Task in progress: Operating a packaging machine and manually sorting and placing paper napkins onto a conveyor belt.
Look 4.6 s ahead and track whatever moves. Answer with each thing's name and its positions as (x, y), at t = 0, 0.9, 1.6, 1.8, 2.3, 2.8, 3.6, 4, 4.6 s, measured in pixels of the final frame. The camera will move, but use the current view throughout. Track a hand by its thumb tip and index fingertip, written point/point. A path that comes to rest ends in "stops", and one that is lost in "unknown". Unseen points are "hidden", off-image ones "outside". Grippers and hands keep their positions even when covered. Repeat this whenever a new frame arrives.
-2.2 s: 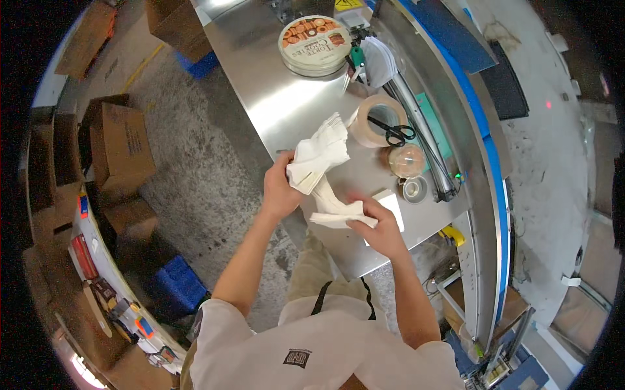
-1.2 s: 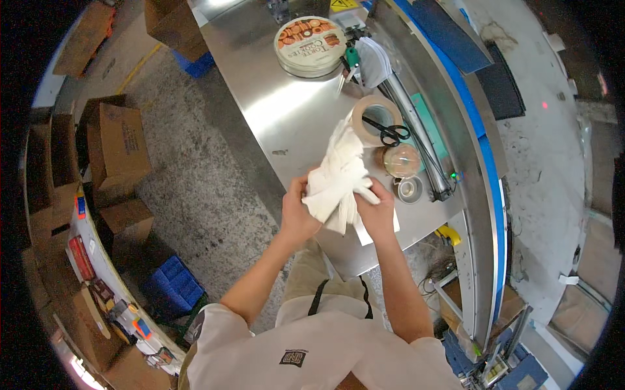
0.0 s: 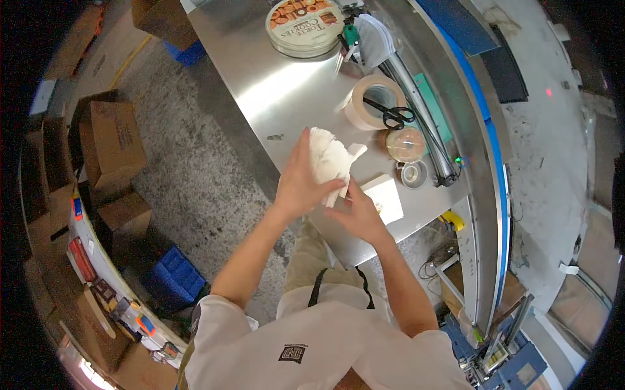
white napkin stack with gold logo: (331, 164) (330, 154) (353, 181) (352, 184) (311, 136) stops
white napkin stack with gold logo: (384, 199) (384, 199) (384, 199) (384, 199) (384, 199) (388, 216) (403, 230) (420, 235) (420, 222)
left hand: (343, 183)/(307, 131) (349, 174)/(327, 139) (340, 182)/(340, 165) (343, 188)/(339, 169) (297, 144)/(273, 130) (378, 214)/(365, 195) (392, 205)/(379, 187) (400, 217)/(393, 203) (406, 230)/(394, 207)
right hand: (330, 212)/(348, 170) (319, 196)/(342, 155) (395, 173)/(377, 163) (394, 180)/(382, 168) (405, 219)/(412, 209) (391, 207)/(404, 192) (407, 226)/(395, 220) (373, 249)/(401, 223) (366, 238)/(399, 214)

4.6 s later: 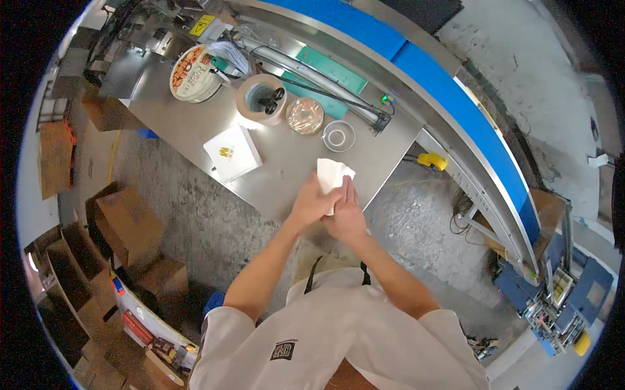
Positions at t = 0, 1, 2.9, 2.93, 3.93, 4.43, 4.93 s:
white napkin stack with gold logo: (333, 178) (354, 222) (330, 189) (326, 190) (362, 239) hidden hidden
left hand: (347, 192)/(335, 176) (344, 197)/(343, 184) (321, 190)/(305, 178) (317, 190)/(301, 178) (409, 280)/(410, 274) (423, 316)/(421, 309) (442, 318)/(439, 311)
right hand: (326, 216)/(346, 181) (375, 200)/(375, 178) (394, 213)/(394, 209) (394, 214)/(394, 211) (424, 292)/(422, 288) (422, 319)/(417, 319) (420, 346)/(418, 346)

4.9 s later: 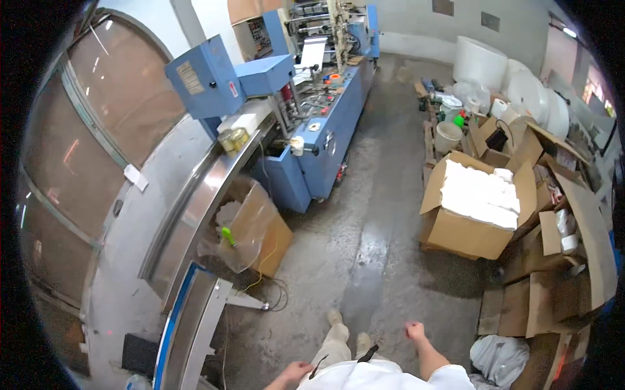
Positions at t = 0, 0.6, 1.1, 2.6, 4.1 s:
yellowish tape-wrapped can: (239, 138) (239, 138) (239, 138) (239, 138) (292, 138)
left hand: (312, 367)/(311, 367) (304, 302)/(304, 305) (297, 287)/(296, 290) (219, 143)/(218, 152) (246, 127)/(238, 135)
right hand: (406, 324)/(406, 330) (392, 276)/(392, 279) (378, 250)/(381, 255) (264, 147)/(266, 146) (294, 130)/(297, 131)

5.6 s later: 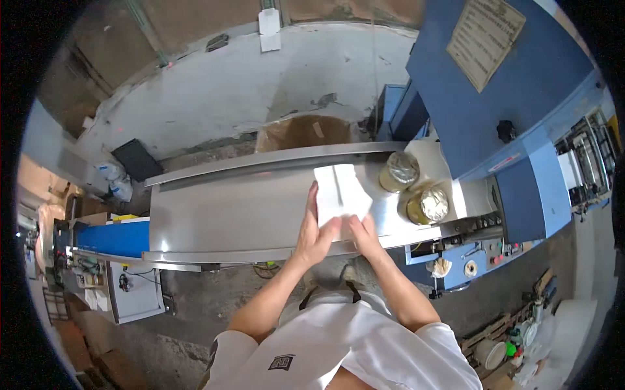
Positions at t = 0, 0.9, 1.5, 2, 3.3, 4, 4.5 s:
thick white napkin stack: (341, 195) (356, 199) (363, 198) (366, 194) stops
left hand: (340, 217)/(322, 187) (356, 226)/(332, 188) (359, 227)/(339, 189) (359, 223)/(342, 187) (365, 224)/(345, 187) (351, 218)/(341, 192) (356, 220)/(345, 192)
right hand: (350, 215)/(345, 200) (378, 222)/(365, 196) (391, 226)/(371, 199) (390, 223)/(379, 190) (394, 221)/(376, 193) stops

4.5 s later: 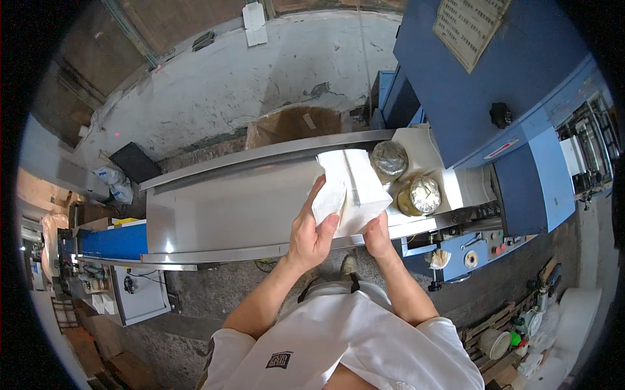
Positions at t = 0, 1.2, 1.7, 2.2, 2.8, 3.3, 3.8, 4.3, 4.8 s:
thick white napkin stack: (351, 189) (348, 177) (349, 190) (340, 195) (321, 187) (322, 189) stops
small white napkin stack: hidden hidden (291, 188) (261, 204) stops
left hand: (336, 217)/(323, 188) (333, 206)/(324, 176) (276, 190)/(283, 186) (258, 210)/(245, 191) (321, 218)/(304, 189) (315, 215)/(307, 192) (314, 216)/(309, 195) (312, 215)/(313, 196) (313, 217)/(316, 197)
right hand: (378, 221)/(364, 187) (343, 207)/(349, 183) (364, 197)/(363, 183) (348, 203)/(349, 188) (348, 213)/(339, 183) (346, 216)/(339, 182) (351, 222)/(340, 186) (355, 224)/(343, 184) (359, 226)/(347, 182)

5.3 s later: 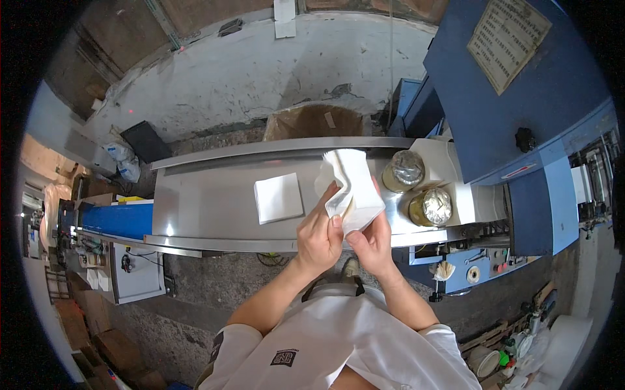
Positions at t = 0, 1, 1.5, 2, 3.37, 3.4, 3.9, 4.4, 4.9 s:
thick white napkin stack: (352, 189) (351, 185) (355, 188) (375, 195) (355, 216) (357, 216) (348, 203) (339, 200) (334, 198)
small white napkin stack: (279, 198) (279, 198) (279, 198) (279, 198) (279, 198) (279, 198) (283, 201) (319, 201) (314, 200)
left hand: (339, 215)/(340, 195) (339, 211)/(341, 191) (327, 210)/(333, 199) (277, 182)/(296, 186) (301, 191)/(290, 182) (294, 191)/(279, 183) (286, 204)/(274, 198) (327, 219)/(310, 194) (326, 229)/(303, 188)
right hand: (352, 232)/(373, 183) (348, 224)/(373, 177) (366, 206)/(374, 187) (401, 200)/(395, 186) (370, 216)/(370, 204) (369, 215)/(369, 204) (356, 198)/(365, 198) (336, 230)/(345, 192) (340, 240)/(345, 197)

